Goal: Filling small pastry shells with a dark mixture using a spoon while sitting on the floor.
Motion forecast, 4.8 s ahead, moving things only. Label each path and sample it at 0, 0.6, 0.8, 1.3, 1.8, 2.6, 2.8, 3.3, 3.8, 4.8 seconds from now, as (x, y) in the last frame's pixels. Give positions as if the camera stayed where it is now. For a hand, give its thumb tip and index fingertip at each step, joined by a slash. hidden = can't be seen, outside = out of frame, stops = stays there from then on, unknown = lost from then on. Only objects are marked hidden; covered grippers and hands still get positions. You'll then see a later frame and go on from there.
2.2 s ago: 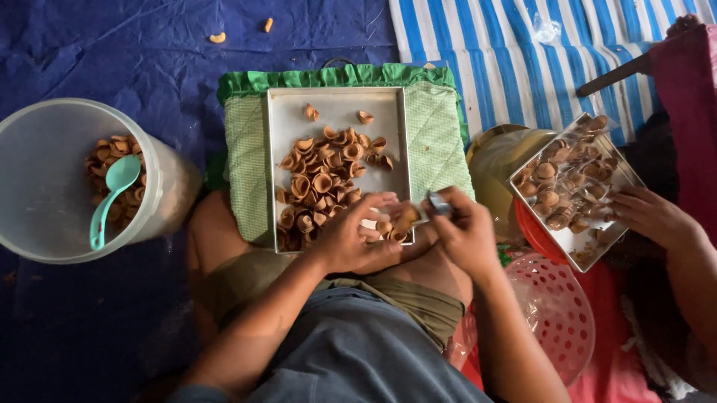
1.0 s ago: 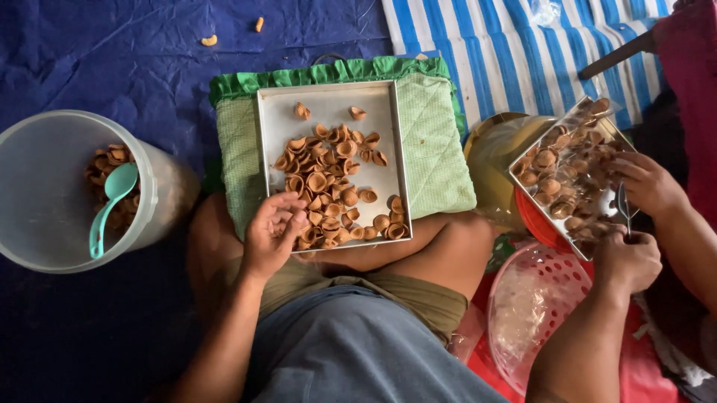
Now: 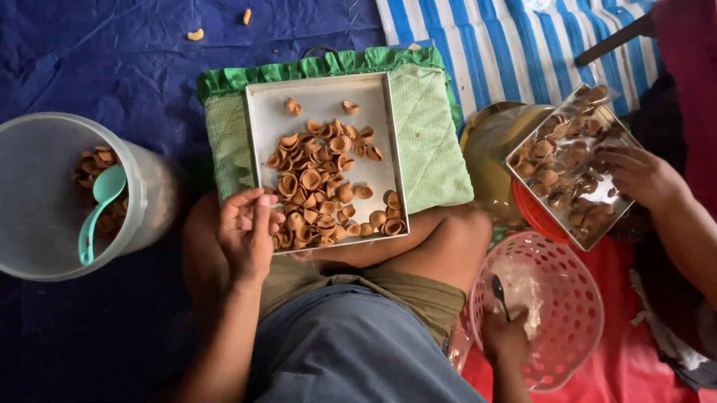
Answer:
metal spoon: (501, 297) (523, 294) (540, 296) (477, 231) (429, 218) (409, 222) (413, 221) (413, 224) (394, 236) (404, 206)
small clear plastic bag: hidden (528, 293) (517, 298) (434, 218) (380, 229) (375, 238) (376, 236) (371, 228) (369, 235) (367, 215)
left hand: (266, 203)/(259, 194) (279, 209)/(273, 200) (287, 212)/(280, 202) (402, 236)/(399, 192) (381, 219)/(378, 219) (384, 229)/(377, 213) (381, 231)/(377, 222) (378, 234)/(375, 221) (378, 245)/(377, 239) (354, 206)/(378, 196)
right hand: (490, 308)/(520, 310) (523, 311)/(519, 303) (538, 305)/(538, 300) (450, 214)/(450, 218) (400, 214)/(399, 214) (382, 224)/(387, 228) (384, 225)/(387, 228) (383, 226)/(385, 232) (374, 258)/(382, 269) (379, 231)/(363, 213)

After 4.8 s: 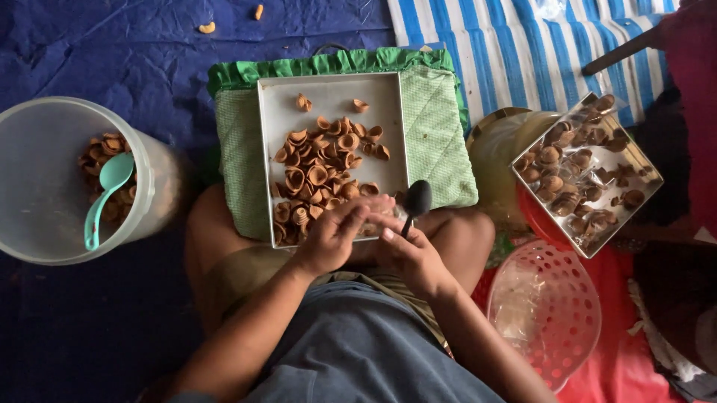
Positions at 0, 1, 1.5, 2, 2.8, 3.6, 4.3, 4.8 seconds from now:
metal spoon: (413, 210) (341, 279) (340, 270) (346, 256) (376, 213) (354, 175) (342, 184) (379, 159)
small clear plastic bag: (376, 217) (367, 238) (364, 236) (362, 237) (303, 208) (295, 193) (329, 192) (279, 191)
left hand: (365, 208)/(389, 200) (361, 237)/(379, 223) (370, 240)/(368, 211) (370, 230)/(370, 206) (318, 196)/(312, 191) (310, 202)/(302, 177) (340, 197)/(336, 167) (296, 198)/(288, 177)
right hand: (388, 234)/(372, 215) (359, 264)/(350, 252) (349, 277)/(340, 251) (346, 278)/(346, 269) (382, 222)/(373, 185) (371, 183)/(361, 174) (353, 192)/(346, 181) (398, 159)/(398, 157)

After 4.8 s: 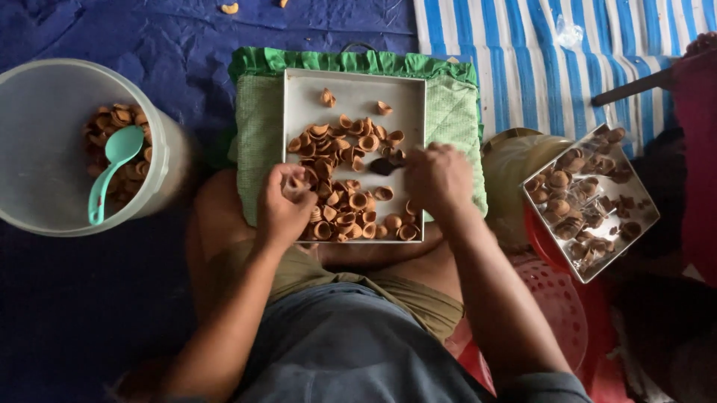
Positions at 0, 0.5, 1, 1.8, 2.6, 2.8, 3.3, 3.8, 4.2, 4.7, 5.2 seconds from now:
metal spoon: (397, 165) (358, 184) (381, 177) (372, 177) (367, 203) (387, 188) (392, 177) (390, 169) (366, 183) (366, 182) (400, 158)
small clear plastic bag: (296, 186) (304, 186) (319, 186) (342, 186) (284, 177) (301, 183) (347, 207) (360, 203) (360, 208) (370, 218) (391, 199)
left hand: (310, 195)/(306, 174) (318, 193)/(316, 170) (332, 199)/(328, 172) (357, 197)/(353, 183) (305, 184)/(296, 163) (320, 192)/(313, 165) (336, 160)/(366, 207) (337, 150)/(382, 195) (349, 158)/(381, 193) (374, 167)/(384, 213) (388, 208)/(392, 182)
right hand: (415, 167)/(415, 165) (365, 189)/(360, 181) (401, 182)/(393, 172) (397, 175)/(391, 172) (384, 212)/(377, 202) (411, 201)/(400, 186) (421, 179)/(412, 172) (420, 167)/(410, 171) (383, 195)/(379, 177) (378, 193)/(373, 183) (407, 177)/(403, 175)

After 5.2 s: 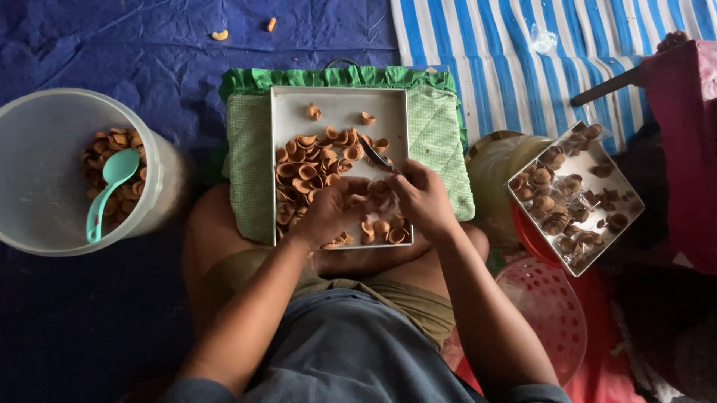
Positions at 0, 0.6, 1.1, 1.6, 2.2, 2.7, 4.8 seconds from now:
metal spoon: (382, 161) (388, 180) (566, 168) (645, 149) (637, 121) (521, 218) (624, 370)
small clear plastic bag: (375, 201) (374, 206) (512, 198) (589, 170) (587, 151) (578, 161) (578, 161)
left hand: (373, 211)/(376, 185) (388, 197)/(387, 192) (338, 186)/(336, 176) (245, 191)/(240, 185) (261, 202)/(252, 195) (336, 244)/(296, 194) (335, 238)/(299, 182)
right hand: (390, 179)/(386, 178) (391, 193)/(386, 194) (536, 190)/(525, 189) (626, 161)/(626, 164) (627, 143)/(634, 144) (514, 222)/(518, 215) (590, 235)/(577, 224)

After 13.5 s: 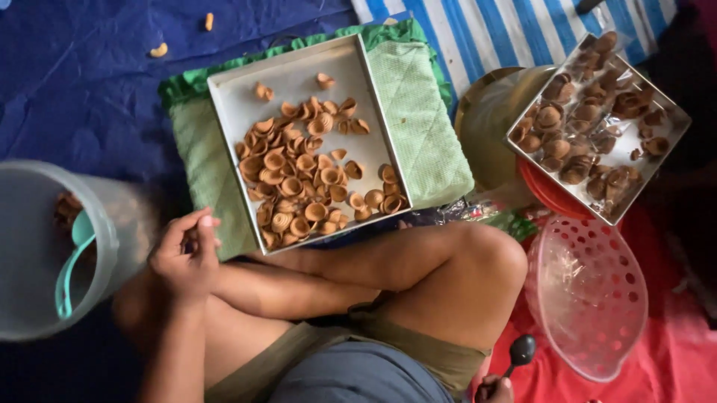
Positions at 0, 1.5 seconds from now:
metal spoon: (515, 360) (569, 211)
left hand: (207, 223)/(206, 214) (280, 216)/(283, 206)
right hand: (506, 378)/(489, 379) (525, 199)/(523, 203)

